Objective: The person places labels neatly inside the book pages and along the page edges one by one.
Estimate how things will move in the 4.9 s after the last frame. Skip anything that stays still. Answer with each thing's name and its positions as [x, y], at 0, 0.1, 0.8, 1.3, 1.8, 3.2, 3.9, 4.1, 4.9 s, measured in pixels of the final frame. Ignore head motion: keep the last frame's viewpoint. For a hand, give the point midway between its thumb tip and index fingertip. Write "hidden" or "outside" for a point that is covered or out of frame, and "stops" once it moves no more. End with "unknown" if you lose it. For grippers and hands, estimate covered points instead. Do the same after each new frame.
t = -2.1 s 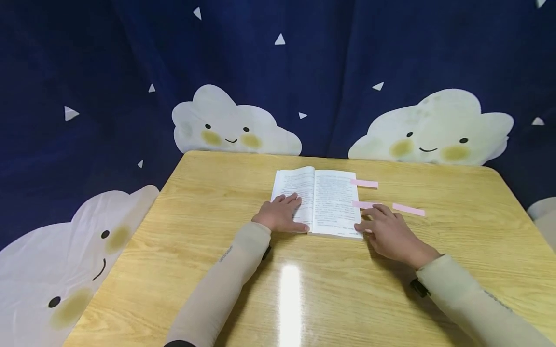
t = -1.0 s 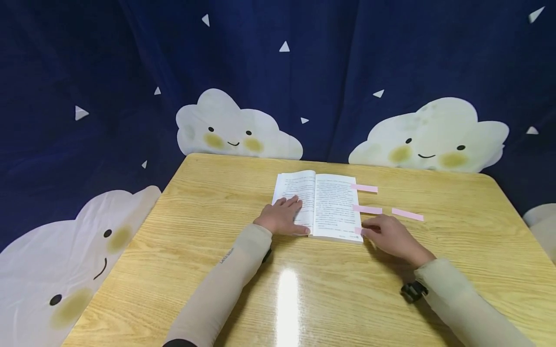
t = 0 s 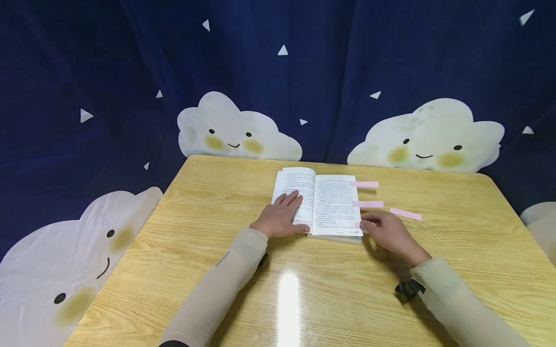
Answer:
pink sticky label: [360, 226] [360, 226] [359, 216] [346, 194] hidden [269, 205] hidden hidden hidden
left hand: [308, 212] [308, 212] [309, 211] [306, 211] [297, 200] [313, 218] [303, 213] [303, 216] [300, 219]
right hand: [362, 220] [362, 220] [361, 207] [355, 190] [324, 199] [321, 207] [339, 220] stops

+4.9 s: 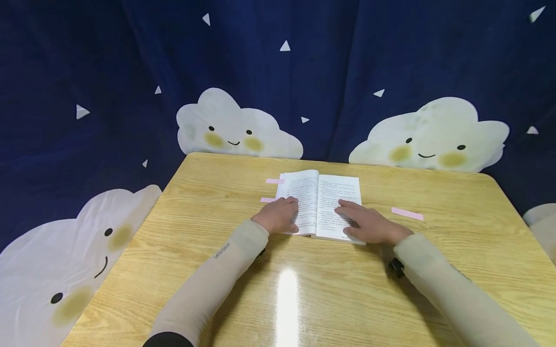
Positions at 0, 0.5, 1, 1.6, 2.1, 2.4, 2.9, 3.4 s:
right hand: [341, 219] [345, 219] [364, 210] [410, 206] [410, 213] stops

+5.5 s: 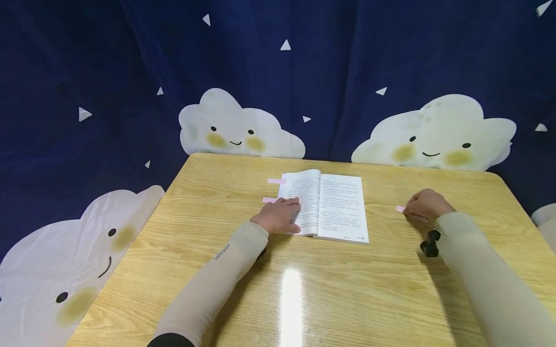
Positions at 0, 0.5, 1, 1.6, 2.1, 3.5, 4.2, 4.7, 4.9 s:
pink sticky label: hidden [404, 208] [406, 208] [406, 208] [407, 208] [409, 208] [411, 207] [413, 202] [414, 199]

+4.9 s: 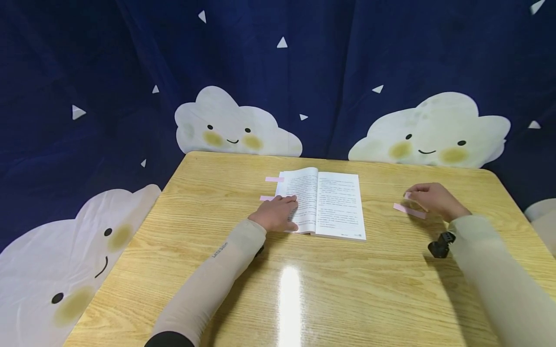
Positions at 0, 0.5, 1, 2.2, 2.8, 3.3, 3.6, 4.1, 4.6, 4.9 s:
pink sticky label: [410, 197] [393, 194] [371, 192] [363, 186] stops
right hand: [407, 194] [393, 192] [373, 190] [365, 184] [363, 183] [362, 184] [361, 185] [361, 187] [365, 178] [361, 185]

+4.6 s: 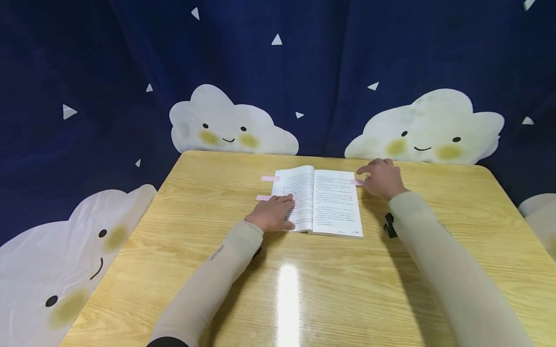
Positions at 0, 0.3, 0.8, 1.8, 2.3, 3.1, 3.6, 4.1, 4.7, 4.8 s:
right hand: [361, 176] [357, 183] [360, 185] [374, 180] [395, 189] [416, 203] [410, 209] stops

